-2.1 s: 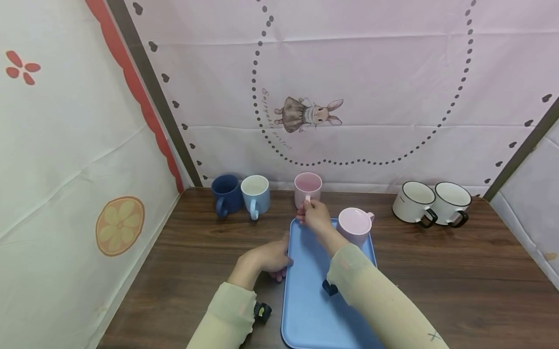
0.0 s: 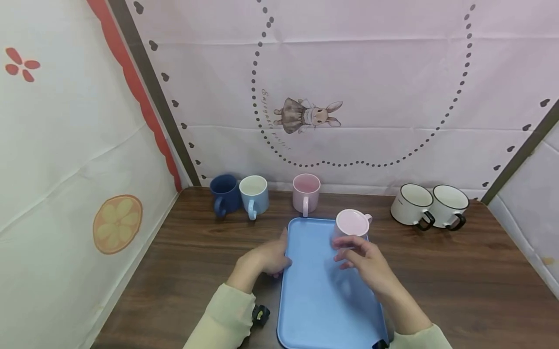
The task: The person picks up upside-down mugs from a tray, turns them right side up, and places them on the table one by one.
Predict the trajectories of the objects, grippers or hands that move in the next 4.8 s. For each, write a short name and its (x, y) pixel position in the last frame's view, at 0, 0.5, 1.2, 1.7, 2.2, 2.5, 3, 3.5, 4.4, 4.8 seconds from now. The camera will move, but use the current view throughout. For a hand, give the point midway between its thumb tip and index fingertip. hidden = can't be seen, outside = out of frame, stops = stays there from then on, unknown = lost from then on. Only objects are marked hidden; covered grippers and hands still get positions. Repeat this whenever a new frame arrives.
pink mug: (352, 225) (352, 225) (352, 229) (354, 228) (354, 227) (355, 227) (355, 227) (354, 226) (337, 223) (333, 223)
left hand: (277, 242) (312, 231) (338, 223) (341, 225) (340, 227) (340, 226) (340, 225) (339, 223) (326, 216) (322, 214)
right hand: (326, 244) (361, 221) (363, 219) (359, 221) (358, 222) (358, 222) (358, 222) (357, 219) stops

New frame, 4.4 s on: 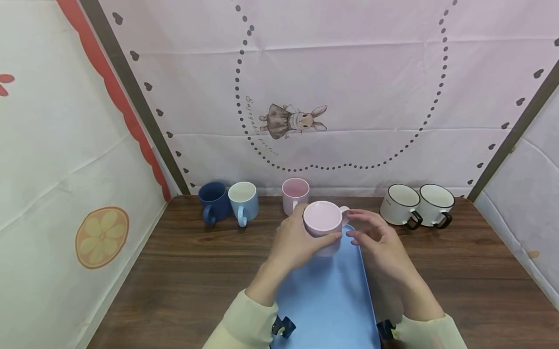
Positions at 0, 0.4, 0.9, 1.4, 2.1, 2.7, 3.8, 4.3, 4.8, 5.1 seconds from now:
pink mug: (323, 227) (319, 228) (320, 234) (319, 235) (313, 237) (315, 237) (323, 235) (324, 235) (329, 232) (331, 230)
left hand: (314, 219) (309, 218) (307, 219) (304, 218) (297, 216) (296, 217) (303, 232) (300, 229) (280, 231) (267, 236)
right hand: (338, 223) (340, 221) (337, 226) (330, 238) (324, 250) (325, 242) (337, 237) (335, 235) (340, 232) (341, 231)

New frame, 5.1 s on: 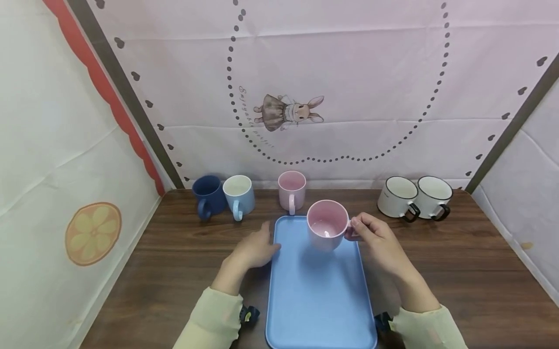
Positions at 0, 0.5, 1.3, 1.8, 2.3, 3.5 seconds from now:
pink mug: (328, 225) (331, 222) (340, 198) (335, 190) (326, 190) (321, 192)
right hand: (338, 225) (340, 223) (343, 207) (334, 201) (322, 198) (309, 204)

